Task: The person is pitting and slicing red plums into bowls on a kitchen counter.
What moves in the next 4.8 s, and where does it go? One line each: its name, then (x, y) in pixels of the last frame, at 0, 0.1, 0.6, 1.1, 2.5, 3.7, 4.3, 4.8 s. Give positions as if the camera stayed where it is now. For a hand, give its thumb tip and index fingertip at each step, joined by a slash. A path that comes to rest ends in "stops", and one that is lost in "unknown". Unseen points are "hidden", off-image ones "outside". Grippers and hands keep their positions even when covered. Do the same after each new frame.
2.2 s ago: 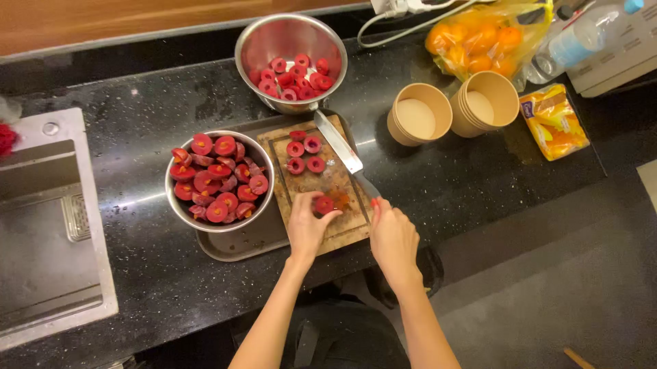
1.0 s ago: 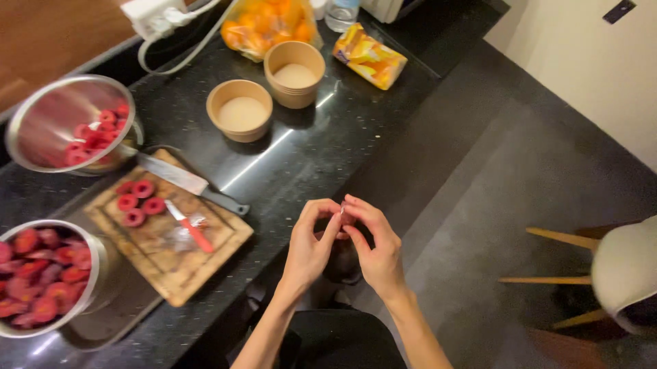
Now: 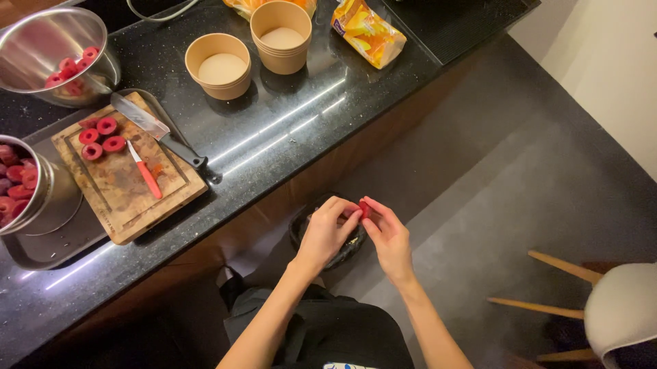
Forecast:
red-handled paring knife: (145, 171) (145, 171) (145, 171) (145, 171) (156, 163) (145, 170) stops
red plum half: (363, 209) (363, 208) (369, 202) (152, 142) (122, 114) stops
left hand: (359, 215)/(358, 208) (355, 210)/(356, 208) (338, 217)/(332, 207) (43, 231)/(45, 219) (152, 179)/(136, 162) (160, 179)/(146, 164) (159, 178)/(143, 165) (163, 178)/(142, 170)
right hand: (365, 221)/(366, 199) (364, 220)/(366, 198) (375, 210)/(376, 188) (147, 152)/(141, 121) (180, 169)/(185, 167) (173, 174)/(176, 176) (170, 176)/(177, 179) (170, 175)/(181, 178)

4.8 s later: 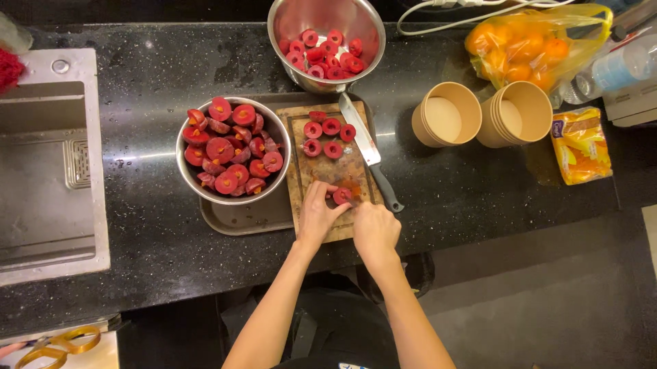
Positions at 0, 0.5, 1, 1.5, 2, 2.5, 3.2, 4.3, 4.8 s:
left hand: (347, 206)/(334, 190) (343, 209)/(341, 183) (352, 208)/(343, 188) (352, 206)/(340, 187) (353, 206)/(341, 190) (349, 211)/(345, 189) (353, 211)/(345, 185) (354, 204)/(339, 185) (332, 195)/(336, 180)

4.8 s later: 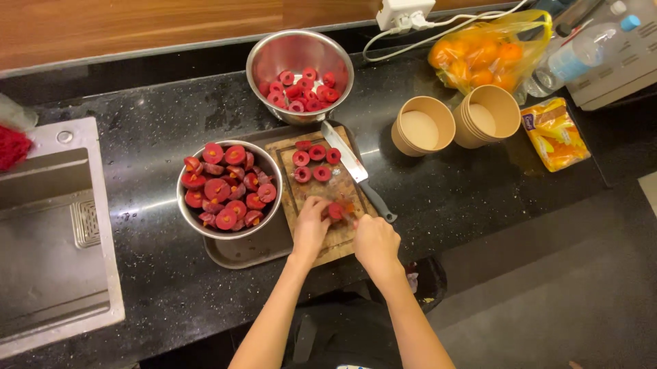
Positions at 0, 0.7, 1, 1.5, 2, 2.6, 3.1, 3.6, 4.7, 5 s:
red-handled paring knife: (355, 220) (352, 208) (343, 214) (343, 214) (343, 214) (343, 214) (343, 214) (343, 214) (373, 221) (372, 228)
red plum half: (335, 211) (332, 213) (397, 236) (526, 296) (557, 341) (537, 311) (329, 170) (321, 136) stops
red plum half: hidden hidden hidden hidden hidden hidden hidden hidden (209, 190) (233, 188)
left hand: (327, 216)/(329, 202) (335, 229)/(334, 206) (389, 249)/(397, 228) (525, 302)/(532, 293) (540, 329)/(540, 328) (465, 312)/(459, 303) (260, 270)/(254, 257) (195, 179)/(176, 165) (226, 190)/(214, 181) (234, 194)/(225, 183)
right hand: (359, 226)/(363, 230) (357, 209)/(364, 202) (410, 239)/(390, 233) (528, 308)/(527, 286) (574, 362)/(587, 357) (527, 321)/(549, 293) (320, 179)/(333, 148) (343, 151)/(351, 141) (376, 229)/(367, 227) (373, 234)/(366, 231)

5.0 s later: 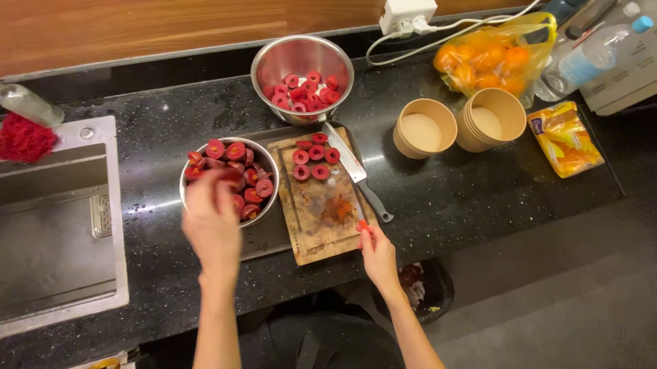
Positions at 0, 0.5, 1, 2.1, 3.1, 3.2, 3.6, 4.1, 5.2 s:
red-handled paring knife: (362, 224) (362, 220) (355, 209) stops
red plum half: (228, 179) (334, 205) stops
left hand: (228, 185)/(221, 175) (341, 218)/(331, 193) (338, 215)/(331, 192) (340, 214)/(328, 197) (343, 218)/(332, 197) (344, 217)/(332, 198) (336, 225)/(340, 198) (346, 216)/(335, 195) (346, 216)/(334, 195)
right hand: (364, 231)/(358, 228) (364, 226)/(367, 219) (363, 224)/(359, 206) (350, 211)/(356, 216) stops

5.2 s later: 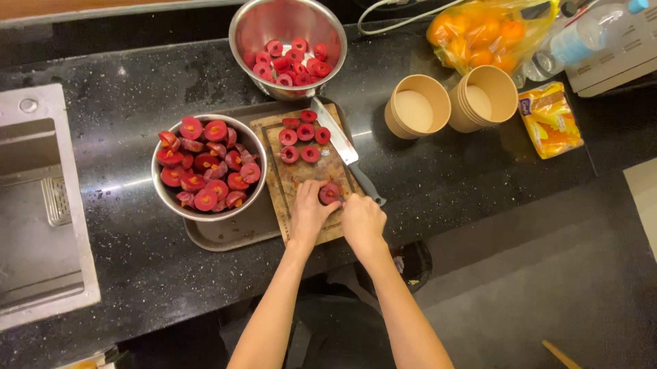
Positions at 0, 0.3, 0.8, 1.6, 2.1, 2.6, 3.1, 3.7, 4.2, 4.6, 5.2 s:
red-handled paring knife: (344, 201) (344, 203) (345, 204) (368, 193) (336, 188) stops
red plum half: (330, 194) (329, 194) (328, 196) (326, 195) (338, 214) (438, 256) (488, 303) (489, 316) (475, 310) (547, 318) (367, 196)
left hand: (338, 205)/(325, 183) (338, 207)/(325, 183) (340, 209)/(324, 180) (338, 202)/(321, 185) (340, 232)/(335, 208) (425, 255)/(424, 245) (462, 292)/(468, 298) (456, 298)/(457, 300) (441, 289)/(447, 293) (428, 288)/(420, 278) (292, 264)/(290, 249)
right hand: (345, 201)/(351, 208) (347, 207)/(352, 211) (345, 203)/(351, 205) (369, 194)/(371, 194) (364, 201)/(336, 200) (438, 260)/(427, 240) (482, 315)/(496, 302) (487, 328)/(496, 309) (491, 330)/(486, 313) (523, 320)/(540, 297) (352, 203)/(367, 169)

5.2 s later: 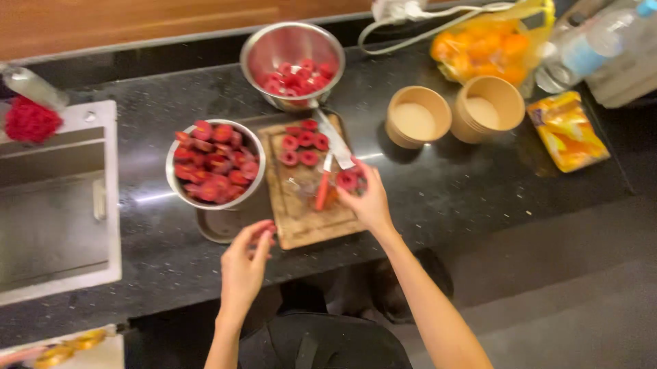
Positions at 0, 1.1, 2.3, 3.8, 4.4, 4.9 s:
red-handled paring knife: (324, 182) (344, 192) (351, 198) (344, 192) stops
red plum half: (348, 179) (299, 129) stops
red plum half: hidden (215, 185) (331, 183) stops
left hand: (272, 235)/(273, 224) (222, 198)/(211, 171) (333, 192)/(330, 174) (335, 189)/(328, 175) (329, 192)/(332, 173) (333, 189)/(328, 172)
right hand: (339, 190)/(353, 157) (339, 208)/(348, 208) (351, 201)/(357, 193) (345, 194)/(348, 200) stops

